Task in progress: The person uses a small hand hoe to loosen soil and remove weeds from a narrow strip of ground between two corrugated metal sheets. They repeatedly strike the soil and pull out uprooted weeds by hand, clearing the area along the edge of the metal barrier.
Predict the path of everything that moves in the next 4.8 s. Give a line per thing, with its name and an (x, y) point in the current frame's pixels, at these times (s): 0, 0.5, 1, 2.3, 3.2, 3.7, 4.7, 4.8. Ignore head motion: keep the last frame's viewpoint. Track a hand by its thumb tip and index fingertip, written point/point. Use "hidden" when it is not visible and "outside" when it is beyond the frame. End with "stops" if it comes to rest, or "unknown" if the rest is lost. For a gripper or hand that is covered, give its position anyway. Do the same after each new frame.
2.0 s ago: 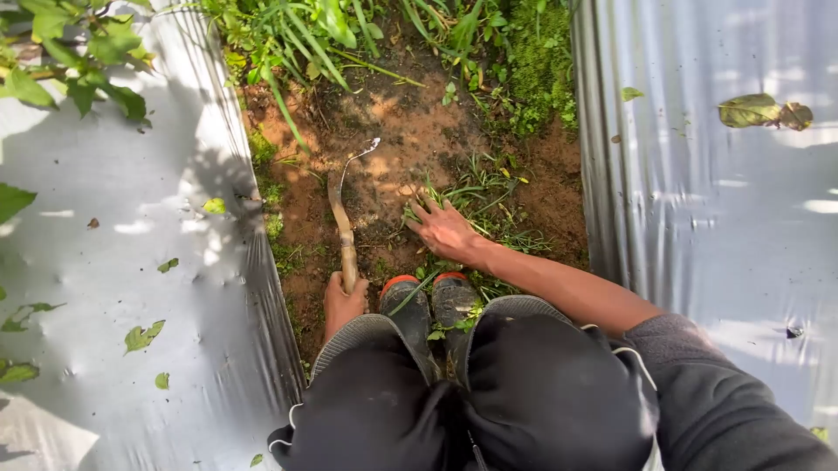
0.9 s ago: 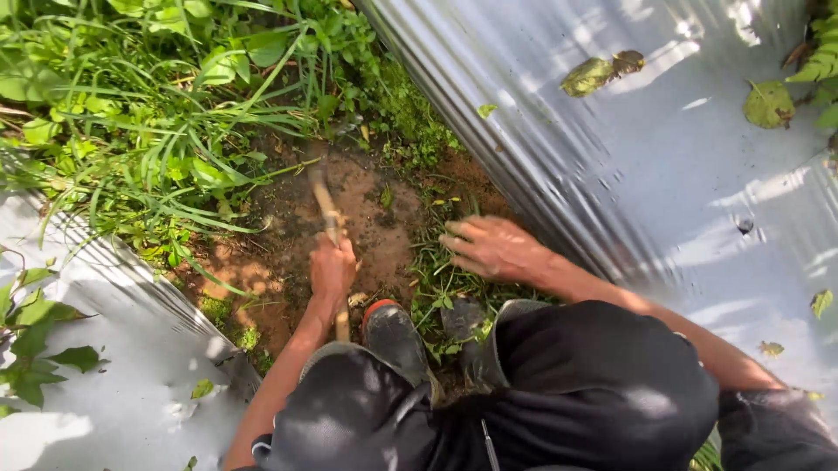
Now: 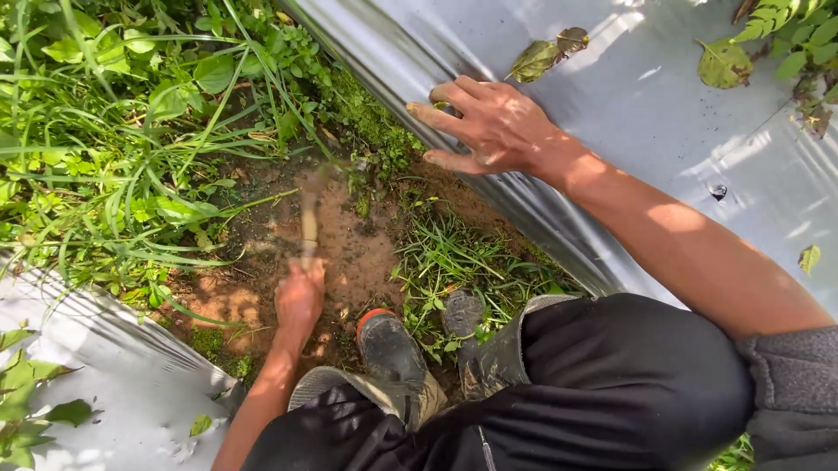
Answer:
wooden-handled curved hand hoe: (309, 243) (293, 241) (326, 263) (321, 244) (317, 240) (311, 226) (326, 248) (325, 265)
left hand: (314, 261)/(311, 272) (306, 249)/(308, 250) (335, 285)/(324, 291) (331, 261)/(332, 266) (327, 256)/(327, 259) (321, 236)/(318, 240) (331, 270)/(328, 269) (330, 288)/(310, 276)
right hand: (431, 158)/(413, 106) (429, 155)/(412, 103) (427, 155)/(411, 105) (424, 152)/(410, 106) (419, 158)/(403, 108) (416, 159)/(401, 110) (406, 158)/(392, 108) (388, 157)/(371, 133)

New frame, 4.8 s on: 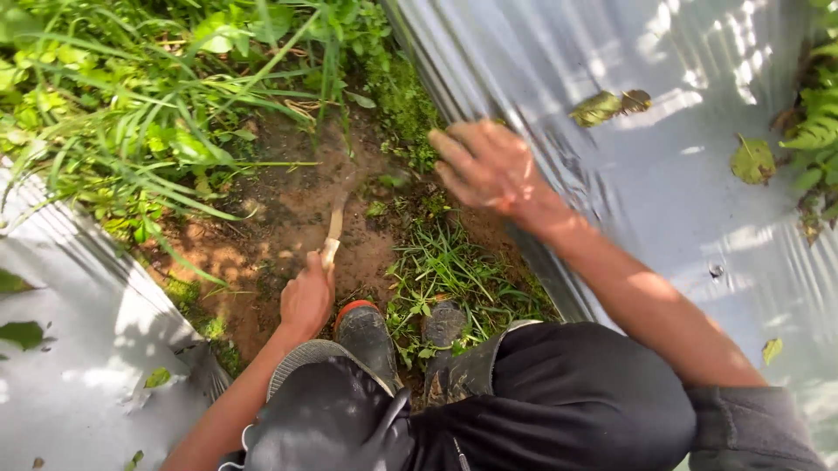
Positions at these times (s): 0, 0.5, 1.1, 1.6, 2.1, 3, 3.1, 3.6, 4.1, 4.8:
wooden-handled curved hand hoe: (331, 246) (251, 249) (344, 194) (447, 230) (461, 224) (480, 236) (477, 234) (477, 231) (476, 230) (458, 221)
left hand: (331, 270)/(313, 254) (255, 277)/(234, 258) (364, 196)/(353, 204) (456, 235)/(451, 240) (470, 228)/(459, 231) (491, 246)/(499, 252) (490, 244)/(498, 251) (488, 241)/(497, 246) (487, 239)/(495, 246) (464, 223)/(477, 246)
right hand: (438, 160)/(431, 134) (411, 184)/(412, 171) (448, 203)/(424, 180) (475, 154)/(450, 95) (456, 146)/(450, 75) (448, 148)/(456, 74) (447, 147)/(455, 73) (446, 144)/(451, 77) stops

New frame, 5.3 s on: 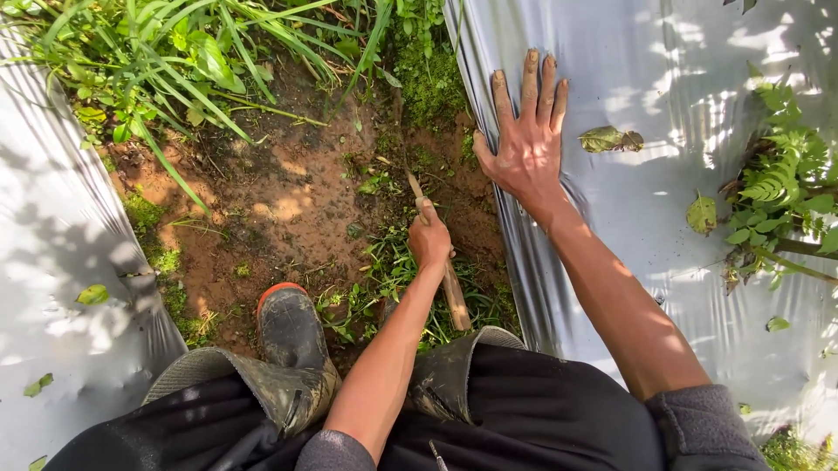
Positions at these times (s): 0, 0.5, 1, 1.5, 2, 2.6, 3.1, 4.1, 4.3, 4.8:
wooden-handled curved hand hoe: (424, 209) (431, 176) (447, 181) (438, 165) (442, 165) (437, 160) (447, 183) (453, 195) (445, 186) (442, 175)
left hand: (428, 204)/(443, 227) (437, 173)/(422, 182) (455, 185)/(440, 194) (445, 168)/(437, 178) (451, 169)/(455, 184) (445, 163)/(434, 170) (457, 190)/(441, 193) (461, 206)/(465, 211) (457, 200)/(456, 208) (450, 178)/(453, 193)
right hand: (469, 126)/(500, 69) (480, 91)/(493, 14) (480, 77)/(490, 6) (479, 80)/(486, 18) (481, 78)/(487, 15) (482, 78)/(488, 13) (483, 78)/(490, 18) (479, 82)/(491, 12) stops

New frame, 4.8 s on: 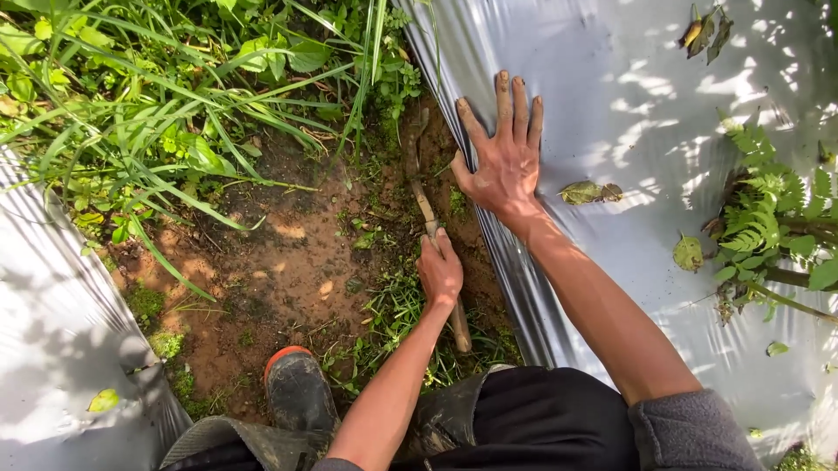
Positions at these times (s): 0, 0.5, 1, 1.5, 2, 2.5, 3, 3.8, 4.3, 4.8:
wooden-handled curved hand hoe: (432, 229) (432, 203) (426, 204) (415, 222) (431, 224) (419, 237) (430, 228) (328, 210) (322, 261) (282, 215)
long reddish root: hidden hidden hidden hidden hidden hidden hidden hidden (474, 145) (524, 177)
left hand: (440, 233)/(445, 245) (436, 206)/(444, 228) (427, 205)/(439, 231) (414, 220)/(423, 247) (431, 222)/(445, 252) (422, 234)/(428, 264) (431, 226)/(445, 252) (337, 215)/(327, 226) (324, 270)/(312, 272) (295, 218)/(285, 226)

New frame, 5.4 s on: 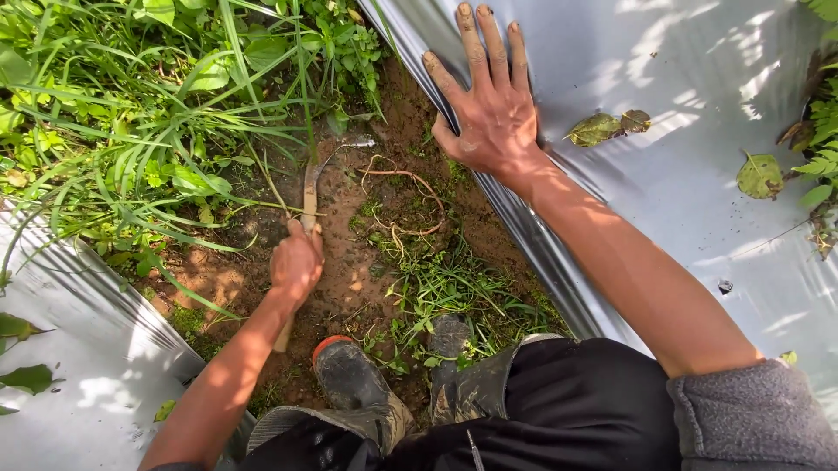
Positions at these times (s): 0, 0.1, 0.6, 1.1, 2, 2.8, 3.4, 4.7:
wooden-handled curved hand hoe: (308, 222) (295, 215) (330, 238) (325, 228) (344, 252) (342, 249) (350, 258) (353, 256)
long reddish root: (412, 196) (412, 196) (412, 196) (374, 163) (385, 188) (406, 159) (402, 170) (419, 173)
left hand: (311, 231)/(307, 239) (303, 222)/(298, 227) (333, 245)/(331, 252) (332, 237)/(330, 243) (346, 263)/(348, 266) (343, 261)/(335, 259) (349, 270)/(342, 266) (354, 269)/(347, 270)

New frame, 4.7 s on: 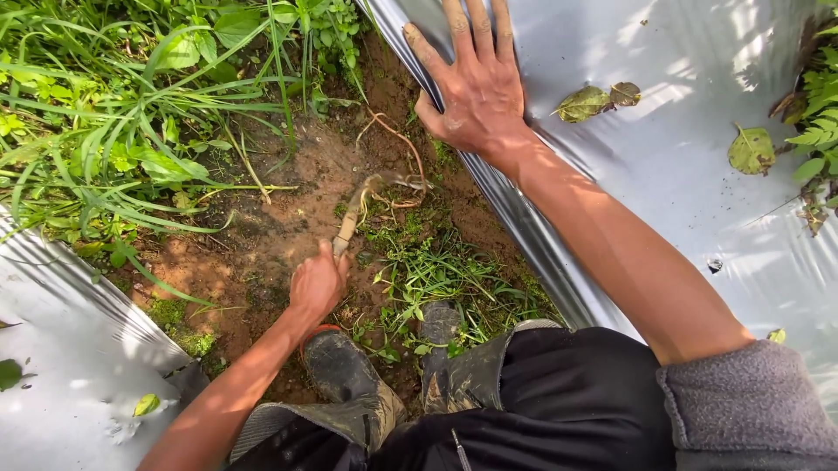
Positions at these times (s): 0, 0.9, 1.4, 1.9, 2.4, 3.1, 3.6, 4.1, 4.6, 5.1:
wooden-handled curved hand hoe: (340, 245) (325, 237) (325, 238) (290, 219) (306, 233) (278, 270) (350, 294) (267, 250) (355, 259) (306, 244)
bunch of uprooted weeds: (440, 273) (440, 273) (440, 273) (440, 273) (440, 273) (407, 280) (420, 296) (428, 302) (427, 304) (413, 291)
long reddish root: (406, 154) (406, 154) (406, 154) (406, 154) (406, 154) (435, 186) (463, 234) (397, 190) (399, 242) (426, 262)
left hand: (341, 257)/(334, 258) (329, 248)/(325, 252) (329, 245)/(319, 250) (296, 228)/(291, 235) (308, 247)/(294, 235) (288, 287)/(286, 288) (349, 309)/(344, 314) (273, 254)/(273, 261) (361, 271)/(360, 282) (317, 257)/(315, 272)
right hand: (418, 90)/(407, 23) (417, 93)/(404, 22) (414, 93)/(406, 22) (419, 95)/(408, 25) (417, 89)/(408, 21) (409, 284)/(426, 231) (445, 315)/(458, 305) (351, 260)/(315, 215) (380, 272)/(422, 238) (412, 280)/(444, 272)

